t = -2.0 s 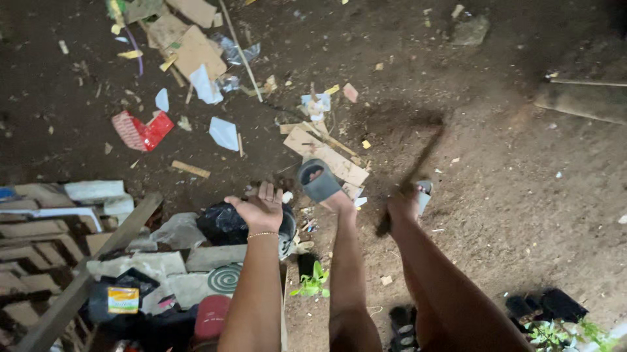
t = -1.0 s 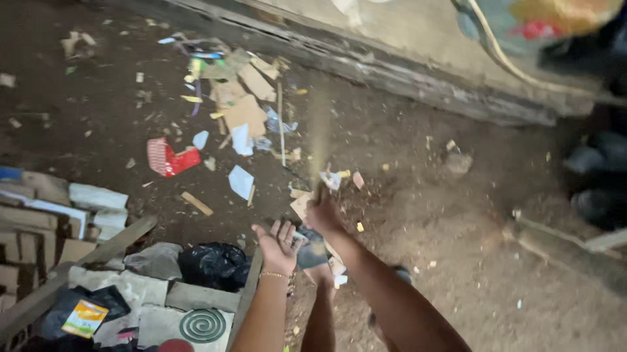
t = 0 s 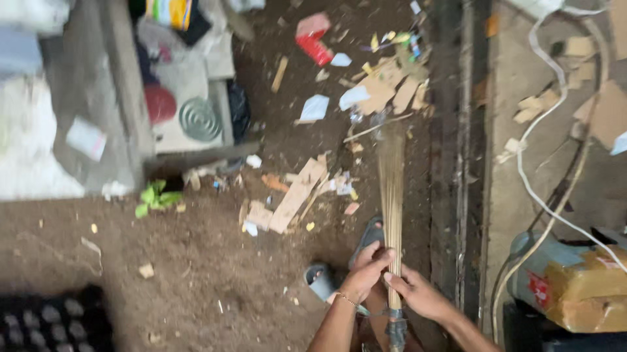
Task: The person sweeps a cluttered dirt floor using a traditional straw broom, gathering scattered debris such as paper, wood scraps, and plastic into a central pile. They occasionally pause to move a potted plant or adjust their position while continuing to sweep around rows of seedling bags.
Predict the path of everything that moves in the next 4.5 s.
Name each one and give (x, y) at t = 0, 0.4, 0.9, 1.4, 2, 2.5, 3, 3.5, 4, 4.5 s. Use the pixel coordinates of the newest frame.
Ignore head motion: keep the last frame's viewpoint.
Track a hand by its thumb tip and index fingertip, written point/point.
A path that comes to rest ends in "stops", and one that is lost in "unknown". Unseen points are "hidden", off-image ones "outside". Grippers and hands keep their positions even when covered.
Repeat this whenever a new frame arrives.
straw stick broom: (393, 230) (355, 250) (288, 314) (314, 333) (400, 232) (293, 294) (141, 325) (251, 281) (169, 243) outside
long cardboard strip: (298, 196) (298, 196) (298, 196) (298, 196) (344, 91) (352, 82) (352, 82) (352, 82) hidden hidden
left hand: (387, 250)/(391, 245) (357, 272)/(361, 272) (303, 309)/(307, 302) outside outside/(366, 341) outside outside outside outside/(170, 340) (43, 321)/(60, 307)
right hand: (386, 277)/(381, 273) (371, 294)/(364, 282) (323, 344)/(309, 316) (326, 343)/(312, 334) (415, 266)/(411, 248) (327, 327)/(316, 294) (150, 342)/(148, 324) (243, 304)/(249, 304) (183, 273)/(197, 243) outside

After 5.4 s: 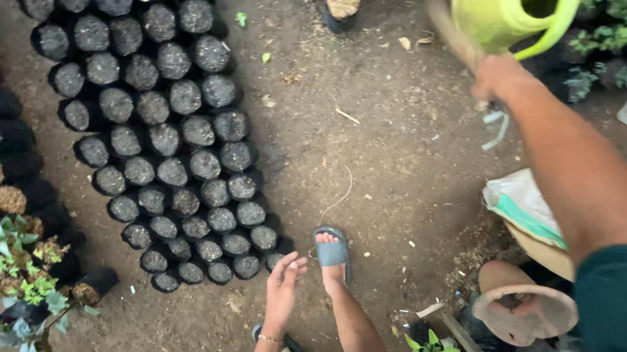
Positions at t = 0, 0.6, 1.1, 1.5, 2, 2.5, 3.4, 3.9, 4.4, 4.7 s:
straw stick broom: (468, 54) (340, 47) (355, 70) (323, 44) (397, 110) (358, 178) (410, 329) (440, 280) (442, 342) outside
white string: (338, 200) (338, 200) (338, 200) (338, 200) (338, 200) (346, 213) (375, 304) (389, 350) stops
small green leaf: (241, 19) (241, 19) (261, 105) (283, 172) (283, 172) (283, 172) hidden hidden hidden hidden
left hand: (292, 264)/(296, 254) (281, 169)/(281, 155) (270, 241)/(274, 231) (278, 230)/(282, 218) (296, 244)/(299, 232) (268, 272)/(274, 259) (237, 289)/(245, 276) (266, 304)/(272, 292) (309, 345)/(311, 328) outside/(352, 340)
right hand: (473, 94)/(474, 78) (364, 77)/(349, 46) (376, 54)/(364, 48) (361, 76)/(361, 63) (429, 144)/(428, 130) (378, 211)/(376, 190) outside (434, 328)/(443, 317) outside outside

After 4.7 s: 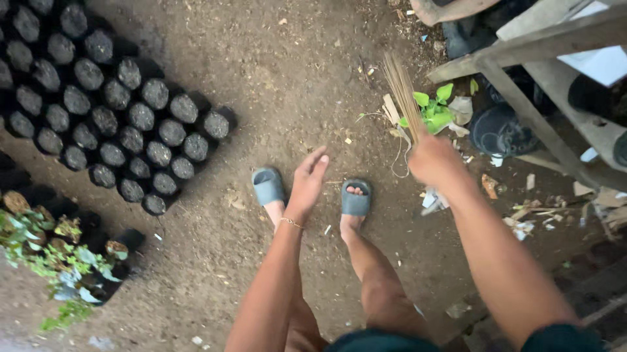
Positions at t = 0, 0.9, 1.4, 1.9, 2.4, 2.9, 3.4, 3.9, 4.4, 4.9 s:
straw stick broom: (411, 117) (403, 151) (398, 177) (342, 212) (416, 261) (401, 272) (317, 226) (370, 287) (313, 293) (293, 347)
white string: (400, 156) (396, 168) (408, 163) (383, 176) (422, 201) (458, 224) (347, 158) (358, 188) (369, 214) (392, 227)
flat wood scrap: (391, 109) (397, 117) (400, 121) (470, 177) (470, 177) hidden hidden hidden hidden hidden
left hand: (325, 159)/(324, 149) (292, 175)/(297, 169) (255, 175)/(261, 174) (248, 167)/(258, 166) (215, 192)/(219, 191) (308, 219)/(312, 215) (220, 205)/(225, 203) (237, 201)/(242, 200) (234, 214)/(237, 216) (266, 201)/(265, 206)
right hand: (418, 154)/(421, 142) (408, 176)/(411, 167) (394, 222)/(395, 221) (337, 263)/(339, 264) (392, 289)/(407, 282) (375, 291)/(382, 282) (313, 255)/(319, 246) (347, 314)/(357, 296) (305, 331)/(309, 321) outside

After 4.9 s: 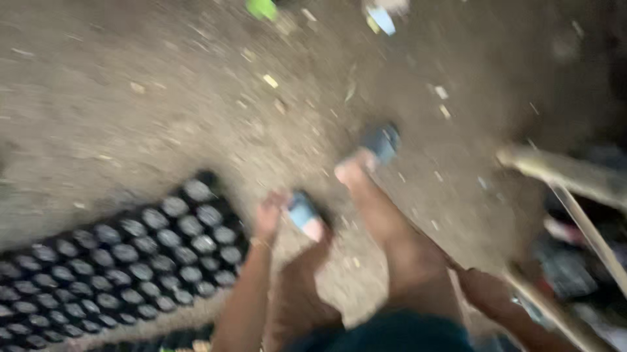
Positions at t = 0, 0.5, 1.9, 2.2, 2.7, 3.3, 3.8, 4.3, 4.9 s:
straw stick broom: (443, 254) (494, 253) (433, 157) (477, 125) (397, 141) (335, 136) (469, 49) (307, 108) (408, 100)
white string: (387, 81) (417, 62) stops
left hand: (279, 191)/(289, 194) (312, 208)/(318, 202) (327, 254)/(331, 247) (319, 257)/(323, 251) (290, 235)/(295, 230) (311, 185)/(315, 183) (397, 150)/(397, 150) (307, 139)/(310, 136) (280, 141)/(283, 138)
right hand: (465, 276)/(462, 265) (498, 296)/(496, 291) (449, 169)/(452, 158) (501, 138)/(497, 121) (429, 181)/(431, 172) (363, 139)/(363, 135) (462, 73)/(466, 83) (327, 137)/(335, 137) (400, 147)/(403, 150)

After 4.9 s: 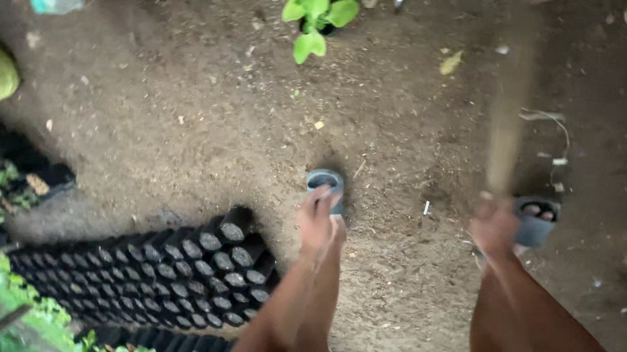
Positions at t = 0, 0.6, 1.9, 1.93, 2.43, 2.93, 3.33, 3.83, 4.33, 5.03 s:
straw stick broom: (504, 147) (417, 149) (293, 111) (299, 106) (477, 170) (426, 176) (414, 197) (414, 224) (342, 169) (390, 129)
green seedling in black bag: (317, 20) (320, 30) (198, 30) (197, 32) (199, 12) stops
left hand: (325, 194)/(330, 188) (326, 26)/(340, 37) (199, 31)/(208, 27) (200, 31)/(209, 27) (293, 26)/(287, 18) outside outside outside (238, 111)/(257, 106) (348, 214)/(350, 204)
right hand: (481, 206)/(484, 210) (399, 210)/(403, 213) (321, 157)/(327, 147) (324, 154)/(330, 146) (436, 208)/(436, 214) (404, 221)/(410, 220) (422, 265)/(438, 246) (424, 282)/(433, 267) (379, 193)/(383, 187) (395, 189)/(402, 173)

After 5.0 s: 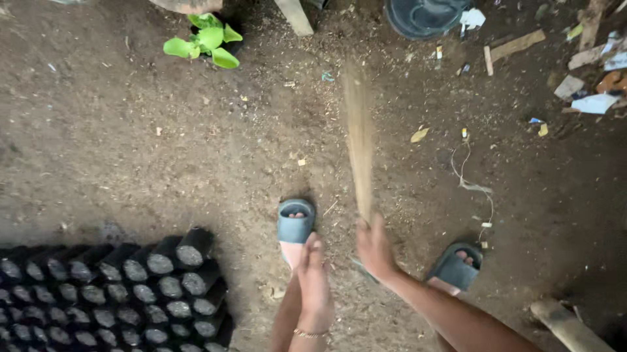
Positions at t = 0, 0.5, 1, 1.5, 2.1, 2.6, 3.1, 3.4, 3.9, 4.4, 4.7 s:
straw stick broom: (362, 176) (419, 178) (367, 138) outside (491, 183) outside (513, 203) (467, 211) (442, 293) (416, 299) (431, 250)
left hand: (320, 249)/(319, 239) (338, 251)/(343, 239) (338, 243)/(354, 230) (389, 243)/(398, 236) (341, 272)/(346, 267) (471, 243)/(467, 232) (507, 208)/(503, 204) (435, 187)/(431, 191) (432, 263)/(429, 265) (500, 129)/(479, 124) (557, 52)/(525, 54)
right hand: (360, 230)/(367, 216) (408, 210)/(401, 212) (398, 164)/(401, 165) outside (509, 199)/(502, 186) outside (504, 237)/(480, 223) (444, 229)/(449, 212) (382, 313)/(413, 292) (403, 274)/(399, 278) (417, 218)/(421, 226)

